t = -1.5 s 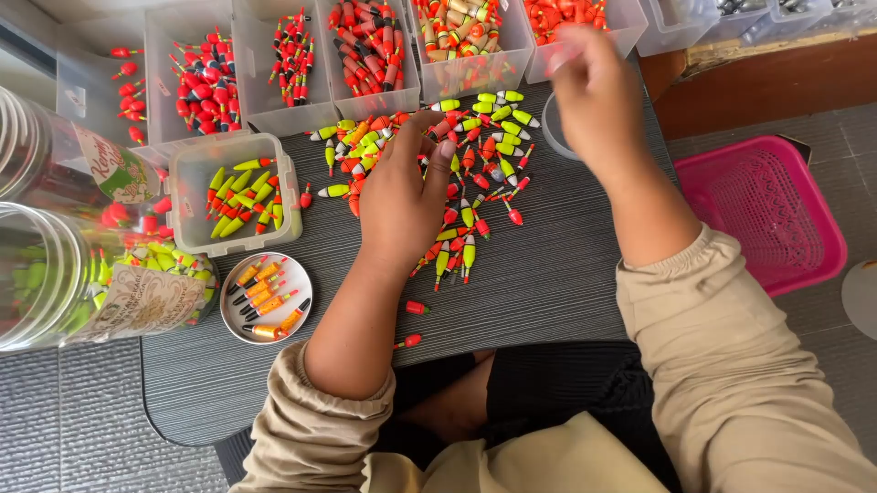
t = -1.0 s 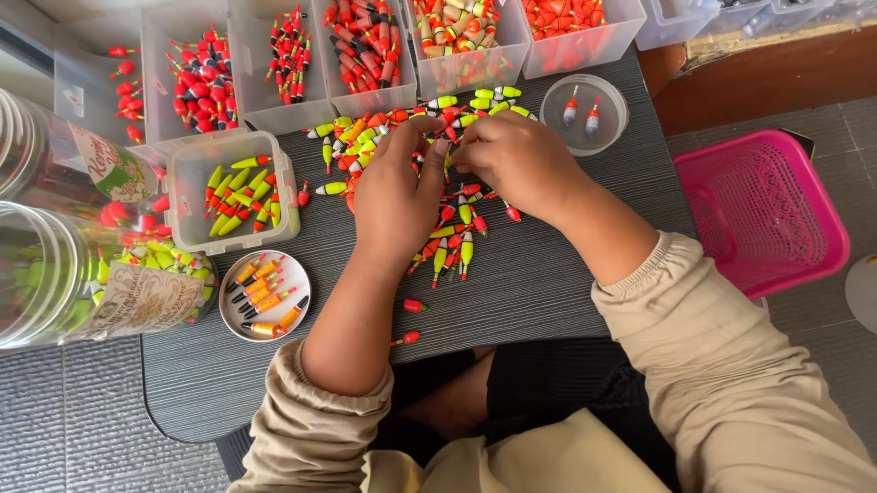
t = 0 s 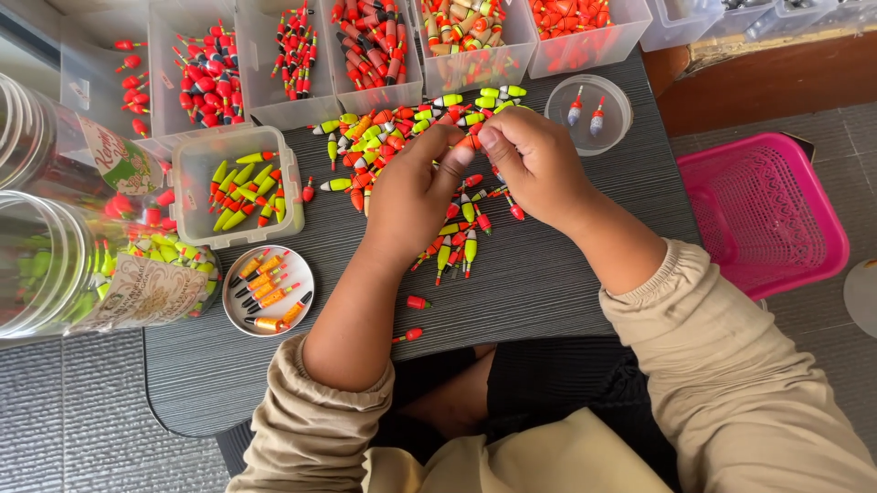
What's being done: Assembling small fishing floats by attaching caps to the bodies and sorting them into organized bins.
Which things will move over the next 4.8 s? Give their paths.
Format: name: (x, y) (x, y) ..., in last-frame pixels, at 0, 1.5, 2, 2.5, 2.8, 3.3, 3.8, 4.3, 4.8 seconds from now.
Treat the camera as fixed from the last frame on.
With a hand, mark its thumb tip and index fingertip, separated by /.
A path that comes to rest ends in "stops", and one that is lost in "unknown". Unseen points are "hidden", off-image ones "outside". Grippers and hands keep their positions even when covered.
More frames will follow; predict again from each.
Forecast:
small orange float: hidden hidden (444, 188) (459, 155) (457, 152) (460, 149) (463, 155) (467, 136) hidden
left hand: (467, 148)/(465, 140) (427, 207)/(421, 188) (430, 200)/(435, 187) (461, 159)/(454, 152) (458, 158)/(451, 148) (462, 155)/(455, 149) (453, 144)/(452, 157) (449, 162)/(435, 147) (415, 214)/(407, 194)
right hand: (488, 126)/(484, 149) (589, 26)/(572, 54) (459, 190)/(455, 180) (470, 147)/(471, 162) (475, 142)/(475, 166) (480, 137)/(476, 161) (475, 143)/(478, 161) (484, 115)/(478, 145) (529, 87)/(522, 90)

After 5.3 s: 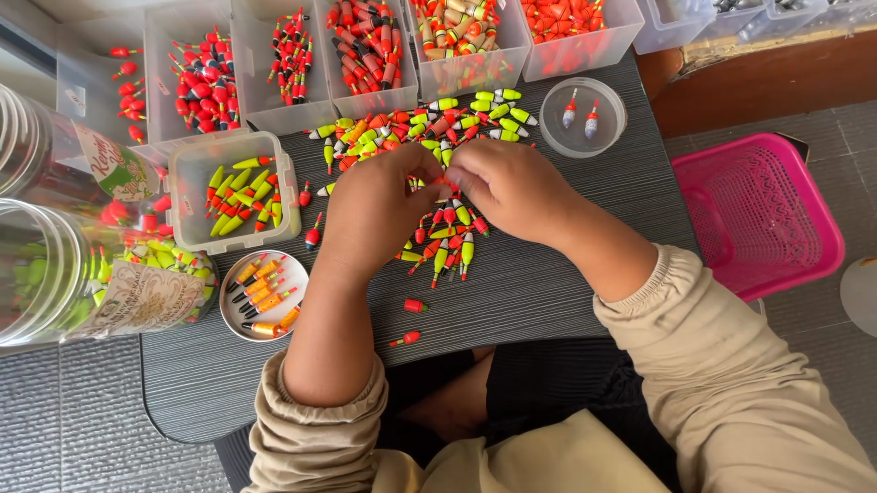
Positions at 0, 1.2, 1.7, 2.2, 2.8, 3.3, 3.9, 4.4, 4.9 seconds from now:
small orange float: (447, 183) (457, 157) (459, 155) hidden hidden hidden hidden hidden hidden
small orange float: hidden hidden hidden hidden (476, 154) (452, 162) (460, 154) stops
left hand: (434, 192)/(435, 174) (446, 151)/(453, 175) (452, 153)/(458, 170) (456, 156)/(445, 133) (445, 152)/(441, 134) (457, 167)/(451, 157) (455, 152)/(454, 163) (449, 150)/(453, 171) (447, 147)/(455, 170)
right hand: (455, 173)/(452, 175) (470, 142)/(472, 163) (469, 139)/(471, 165) (574, 37)/(559, 11) (475, 159)/(472, 144) (463, 156)/(461, 157) (472, 137)/(474, 153) stops

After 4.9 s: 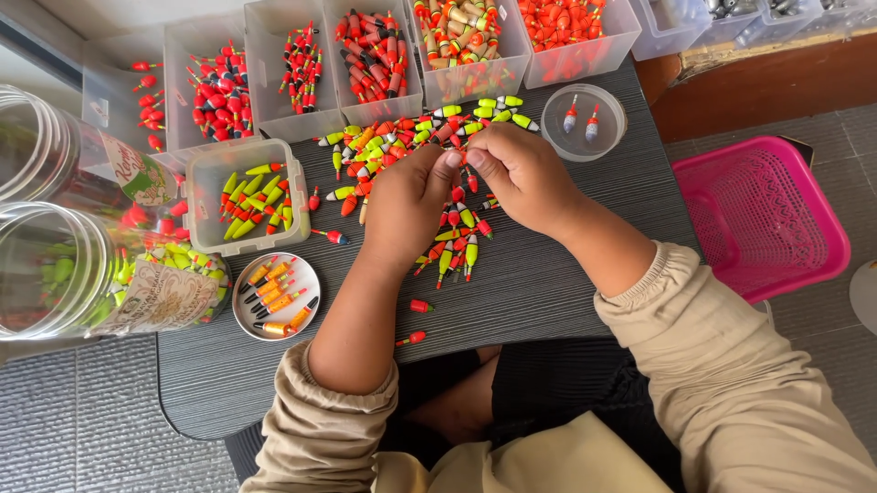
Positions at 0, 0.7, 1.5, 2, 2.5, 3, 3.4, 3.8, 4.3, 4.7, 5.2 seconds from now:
small orange float: (463, 157) (476, 117) hidden hidden hidden hidden hidden hidden hidden hidden hidden
small orange float: hidden hidden hidden (502, 171) (478, 187) (447, 171) (448, 180) (446, 173) (447, 172) hidden hidden
pile of mixed floats: (449, 178) (449, 178) (449, 178) (449, 178) (434, 172) (427, 174) (399, 171) stops
left hand: (448, 152)/(457, 174) (463, 165)/(449, 144) unknown
right hand: (473, 142)/(473, 163) (501, 104)/(496, 131) (386, 183)/(378, 166) (505, 179)/(499, 161) (490, 174)/(488, 166) (455, 156)/(456, 171) (460, 165)/(463, 187) (464, 159)/(465, 180) (462, 157)/(463, 181) (551, 31)/(546, 33) (395, 141)/(386, 129)

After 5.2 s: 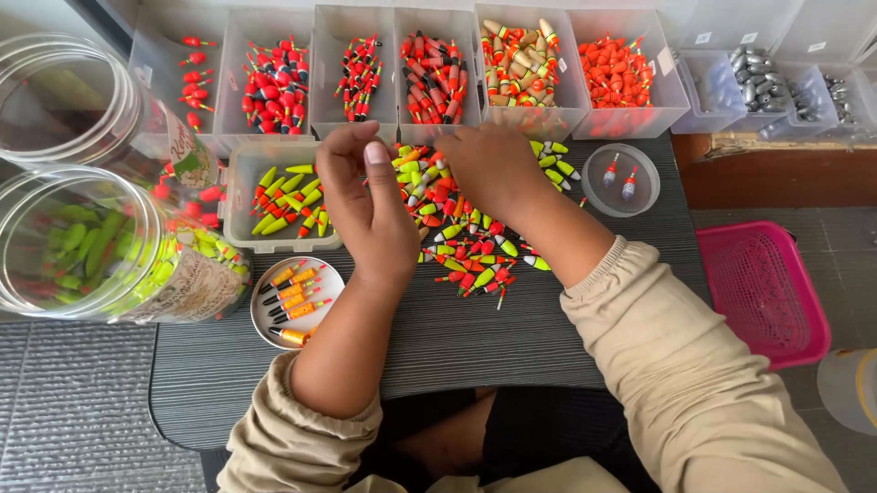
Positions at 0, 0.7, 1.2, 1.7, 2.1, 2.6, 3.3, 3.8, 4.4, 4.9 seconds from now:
small orange float: hidden hidden hidden hidden hidden hidden hidden (474, 193) (484, 187) (490, 183)
left hand: (367, 151)/(370, 128) (508, 203)/(502, 210) (510, 209)/(506, 211) (508, 208)/(504, 201) (503, 202)/(501, 208) (509, 207)/(502, 201) (420, 158)/(427, 140) (466, 173)/(467, 202) (473, 178)/(476, 194) (477, 179)/(481, 177)
right hand: (451, 165)/(443, 151) (530, 194)/(510, 181) (536, 189)/(523, 183) (527, 191)/(518, 181) (523, 191)/(517, 179) (520, 192)/(510, 184) (466, 201)/(464, 181) (480, 194)/(478, 197) (500, 181)/(490, 203) (510, 171)/(499, 195)

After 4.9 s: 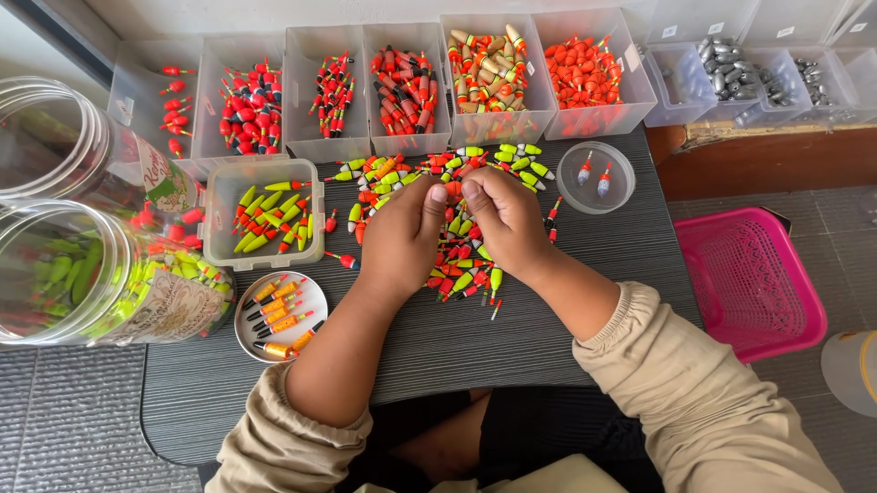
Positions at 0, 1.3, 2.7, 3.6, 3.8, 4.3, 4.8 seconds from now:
left hand: (438, 187)/(446, 185) (450, 197)/(453, 194) (455, 195)/(456, 196) (269, 90)/(234, 71) (414, 126)/(399, 108) (461, 184)/(465, 196) (456, 185)/(457, 190)
right hand: (471, 178)/(464, 202) (468, 216)/(466, 209) (475, 190)/(473, 205) (426, 272)/(428, 262) (437, 254)/(437, 246) (482, 182)/(478, 187) (489, 178)/(485, 191)

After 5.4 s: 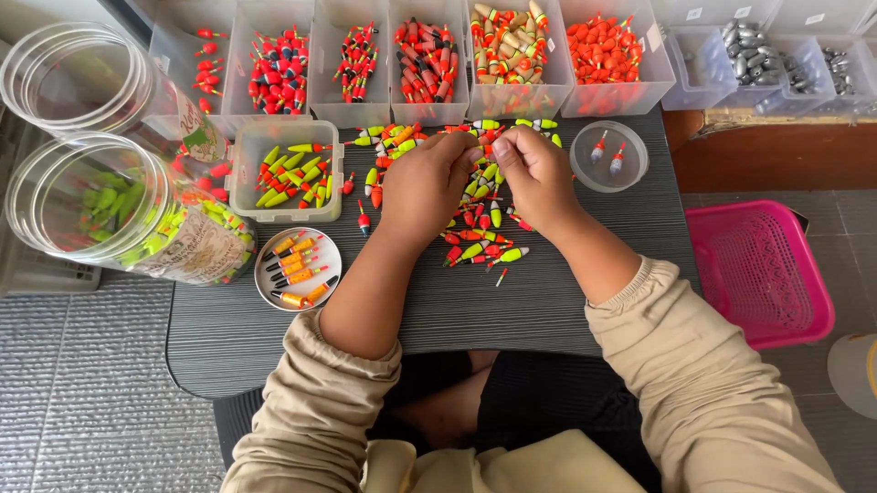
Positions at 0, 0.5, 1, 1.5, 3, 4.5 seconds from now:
slim yellow float: (486, 151) (285, 126) hidden hidden hidden hidden
yellow float: hidden hidden hidden (459, 179) (490, 158) hidden
left hand: (472, 148)/(476, 144) (293, 132)/(276, 138) (397, 147)/(386, 127) (446, 187)/(447, 180) (474, 151)/(483, 155) (465, 142)/(454, 139)
right hand: (501, 139)/(495, 157) (478, 176)/(475, 168) (462, 196)/(457, 190) (467, 173)/(471, 169) (503, 147)/(500, 163) (488, 153)/(487, 147)

